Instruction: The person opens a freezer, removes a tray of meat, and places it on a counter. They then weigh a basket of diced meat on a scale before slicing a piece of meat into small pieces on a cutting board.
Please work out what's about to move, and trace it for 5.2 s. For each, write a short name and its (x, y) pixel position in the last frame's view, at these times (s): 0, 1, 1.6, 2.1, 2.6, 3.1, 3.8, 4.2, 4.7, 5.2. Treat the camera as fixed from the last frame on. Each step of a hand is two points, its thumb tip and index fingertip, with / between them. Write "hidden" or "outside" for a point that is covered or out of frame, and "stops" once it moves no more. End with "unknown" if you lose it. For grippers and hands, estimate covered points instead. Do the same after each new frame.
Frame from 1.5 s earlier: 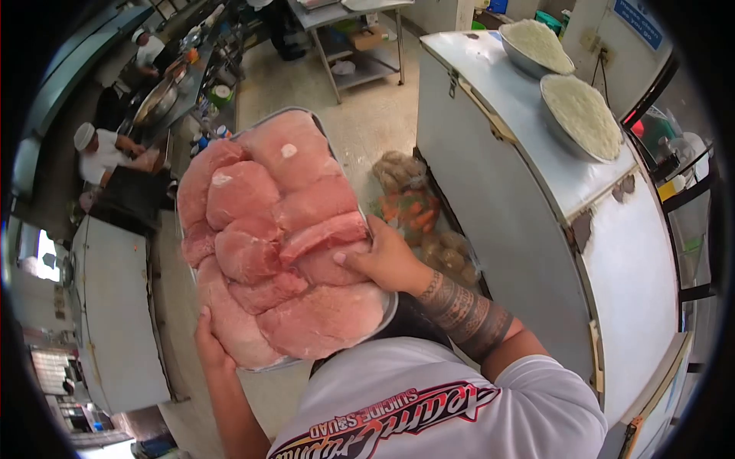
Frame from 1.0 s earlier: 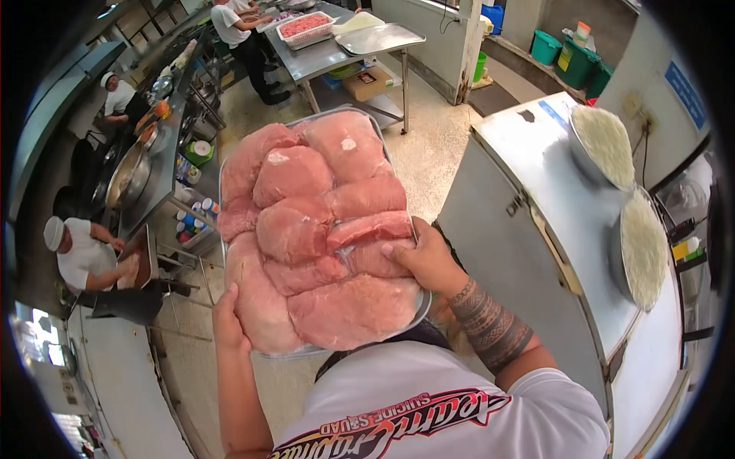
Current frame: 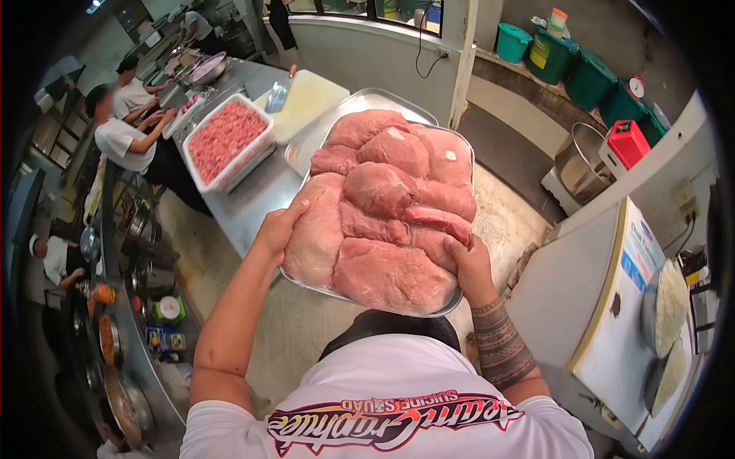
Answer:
metal tray of raw meat slabs: (381, 212) (356, 145) (355, 148) (353, 163) (349, 145) stops
left hand: (305, 191)/(312, 206) (298, 116)/(292, 111) (294, 131)/(284, 123) (293, 143)/(281, 133) (342, 117)/(328, 109) (377, 107)/(360, 97) (369, 90)/(349, 92) (320, 62)/(304, 68) (273, 25)/(278, 26) (250, 8)/(253, 9)
right hand: (442, 227)/(442, 216) (353, 158)/(369, 169) (352, 165)/(357, 172) (392, 172)/(393, 178) (438, 104)/(437, 107) (441, 68)/(440, 72) (371, 46)/(368, 50) (327, 37)/(326, 41) (275, 7)/(276, 9) outside/(256, 2)

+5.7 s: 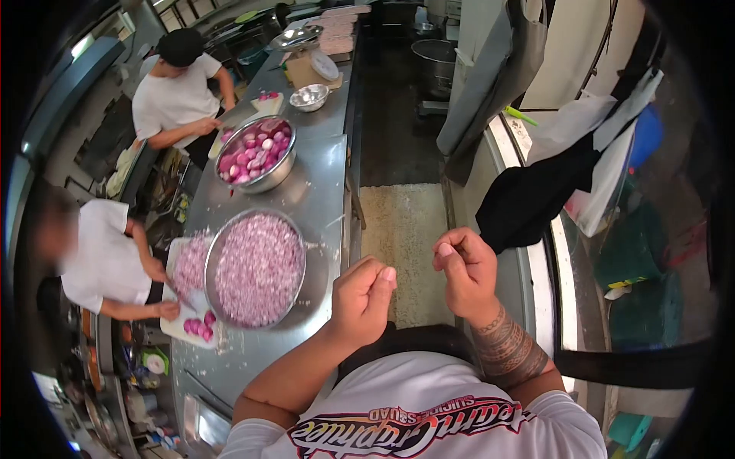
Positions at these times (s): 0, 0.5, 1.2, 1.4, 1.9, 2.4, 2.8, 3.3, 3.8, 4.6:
dial scale with steel bowl: (310, 62) (310, 62) (310, 62) (310, 62) (310, 62) (312, 63) (333, 68) (359, 46) (343, 106) (342, 392)
left hand: (388, 272)/(388, 288) (414, 82)/(413, 93) (383, 28)/(384, 33) (371, 22)/(371, 27) (347, 32)/(350, 36) (329, 63)/(318, 67) (349, 66)/(342, 68) (382, 52)/(374, 51) (414, 99)/(402, 99) (423, 389)/(410, 398)
right hand: (444, 249)/(440, 256) (416, 73)/(416, 76) (382, 24)/(382, 26) (372, 21)/(372, 23) (345, 27)/(345, 30) (331, 47)/(330, 53) (343, 57)/(340, 61) (370, 47)/(364, 48) (366, 79)/(355, 84) (341, 339)/(330, 348)

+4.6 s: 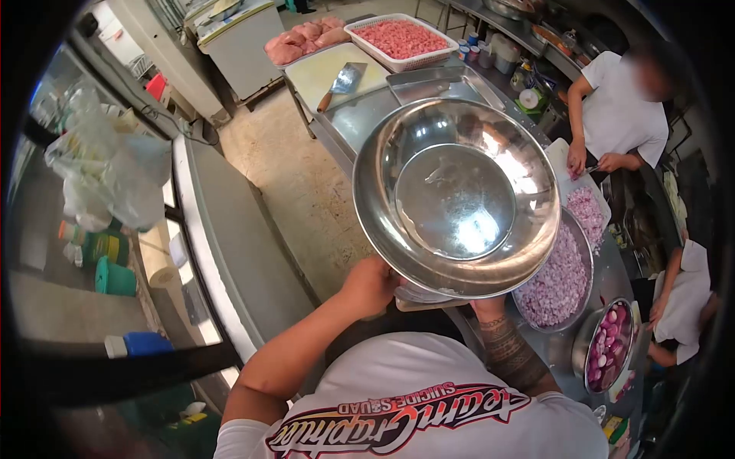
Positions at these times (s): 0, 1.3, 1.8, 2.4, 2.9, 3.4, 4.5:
dial scale with steel bowl: (450, 224) (471, 166) (478, 169) stops
white basket of diced meat: (400, 39) (400, 39) (400, 39) (400, 38) (393, 22) (390, 25) (383, 24)
left hand: (402, 276)/(407, 261) (412, 134)/(427, 127) (362, 25)/(364, 19) (372, 17)/(372, 20) (363, 4)/(365, 5) stops
right hand: (482, 268)/(483, 253) (458, 203)/(472, 203) (388, 73)/(393, 72) (419, 44)/(421, 47) (413, 25)/(415, 26) stops

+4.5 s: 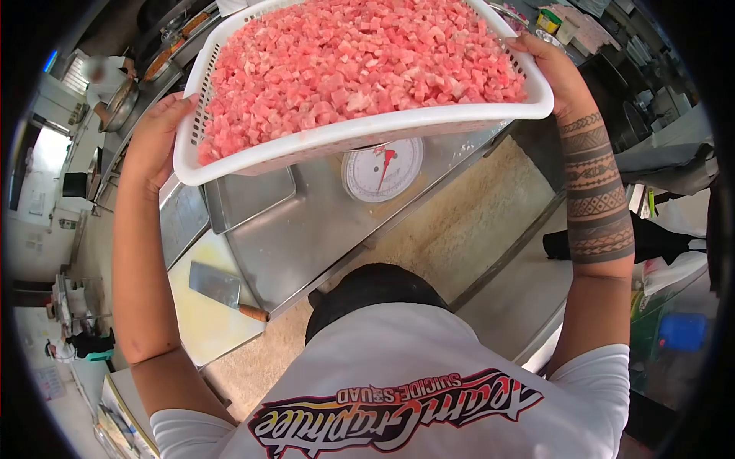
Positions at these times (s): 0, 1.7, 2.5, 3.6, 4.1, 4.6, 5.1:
white basket of diced meat: (362, 75) (252, 445) (298, 452) outside stops
cleaver with wooden handle: (218, 286) (218, 286) (218, 286) (249, 428) (192, 356) (200, 406) (211, 417)
left hand: (194, 97)/(201, 98) (154, 366)/(156, 356) (250, 391)/(254, 381) (112, 346)/(106, 339) (103, 367)/(101, 372) (102, 331)/(99, 326) (120, 324)/(124, 320)
right hand: (509, 38)/(493, 41) outside outside (186, 451)/(193, 451) (136, 420)/(137, 416) (158, 434)/(164, 435) (171, 424)/(179, 427)

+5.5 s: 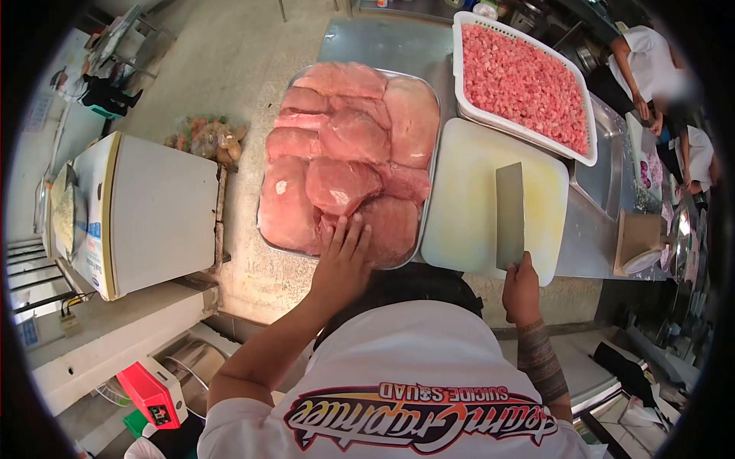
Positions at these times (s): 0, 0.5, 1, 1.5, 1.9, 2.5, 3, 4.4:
cleaver with wooden handle: (510, 218) (510, 214) (500, 217) (510, 230) (442, 213) (414, 214) (437, 236) (385, 137)
left hand: (369, 262)/(367, 227) (371, 266)/(368, 232) (369, 272)/(368, 235) (269, 214)/(261, 189) (277, 212)/(273, 181) (218, 382)/(240, 371) (297, 280)/(313, 266) (358, 153)/(359, 114)
right hand: (511, 266)/(517, 258) (508, 267)/(516, 257) (507, 269)/(514, 259) (512, 280)/(517, 266) (432, 281)/(439, 269) (404, 285)/(414, 279) (431, 302)/(440, 299) (427, 170)/(424, 151)

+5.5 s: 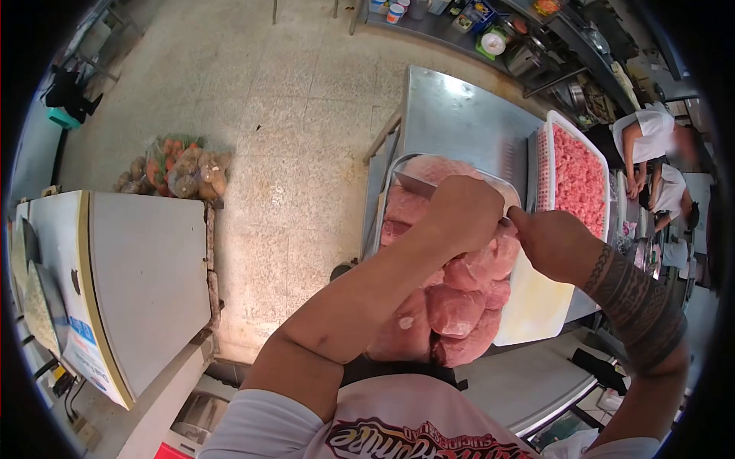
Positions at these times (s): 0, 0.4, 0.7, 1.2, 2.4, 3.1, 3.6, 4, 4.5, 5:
cleaver with wooden handle: (432, 190) (425, 187) (419, 183) (405, 181) hidden (454, 198) (457, 254) (523, 279) (542, 223) (577, 199)
left hand: (493, 227)/(481, 218) (487, 216)/(478, 206) (489, 218)/(475, 203) (484, 213)/(472, 200) (506, 219)/(502, 200) (498, 223)/(488, 209) (455, 263)/(463, 256) (480, 239)/(503, 217) (373, 204)/(376, 177) (284, 143)/(272, 116)
right hand: (527, 238)/(518, 221) (528, 229)/(516, 212) (525, 222)/(516, 207) (510, 225)/(497, 205) (552, 227)/(538, 210) (523, 233)/(517, 215) (461, 340)/(467, 292) (537, 335)/(534, 299) (552, 275)/(550, 252) (585, 271)/(589, 235)

